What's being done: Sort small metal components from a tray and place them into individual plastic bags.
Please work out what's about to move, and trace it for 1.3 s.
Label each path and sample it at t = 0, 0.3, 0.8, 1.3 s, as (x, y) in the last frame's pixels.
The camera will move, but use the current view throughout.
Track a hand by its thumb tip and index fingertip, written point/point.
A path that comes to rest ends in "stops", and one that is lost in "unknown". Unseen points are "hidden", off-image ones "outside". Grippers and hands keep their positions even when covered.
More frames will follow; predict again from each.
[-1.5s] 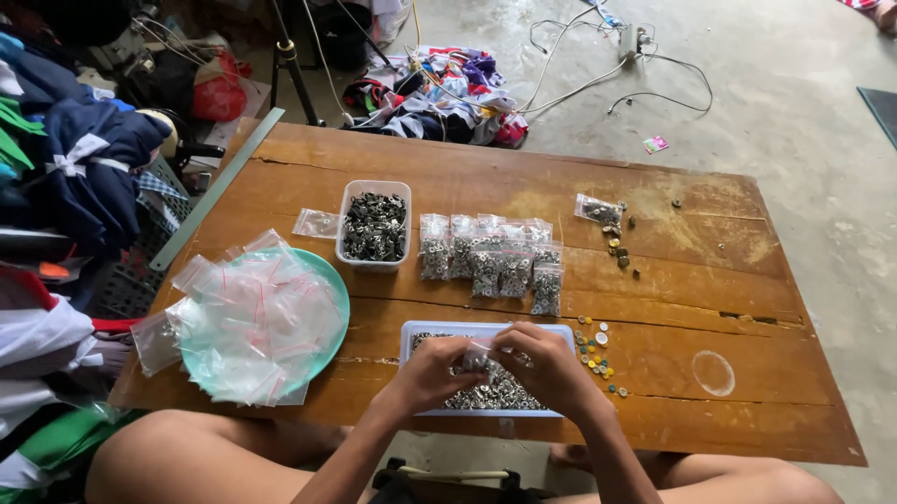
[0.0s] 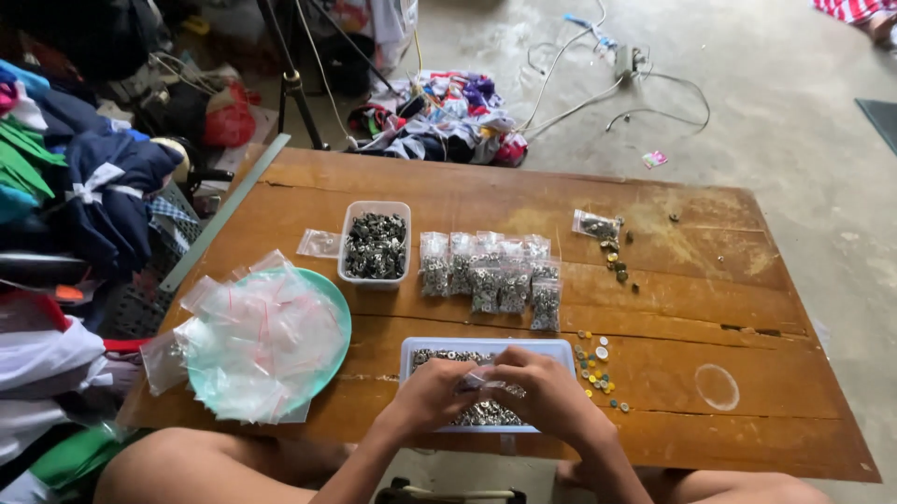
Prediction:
left hand: (488, 396)/(474, 393) (482, 396)/(475, 396) (492, 422)/(496, 391) (508, 394)/(489, 368)
right hand: (483, 394)/(478, 380) (483, 390)/(473, 382) (482, 387)/(501, 395) (491, 375)/(494, 372)

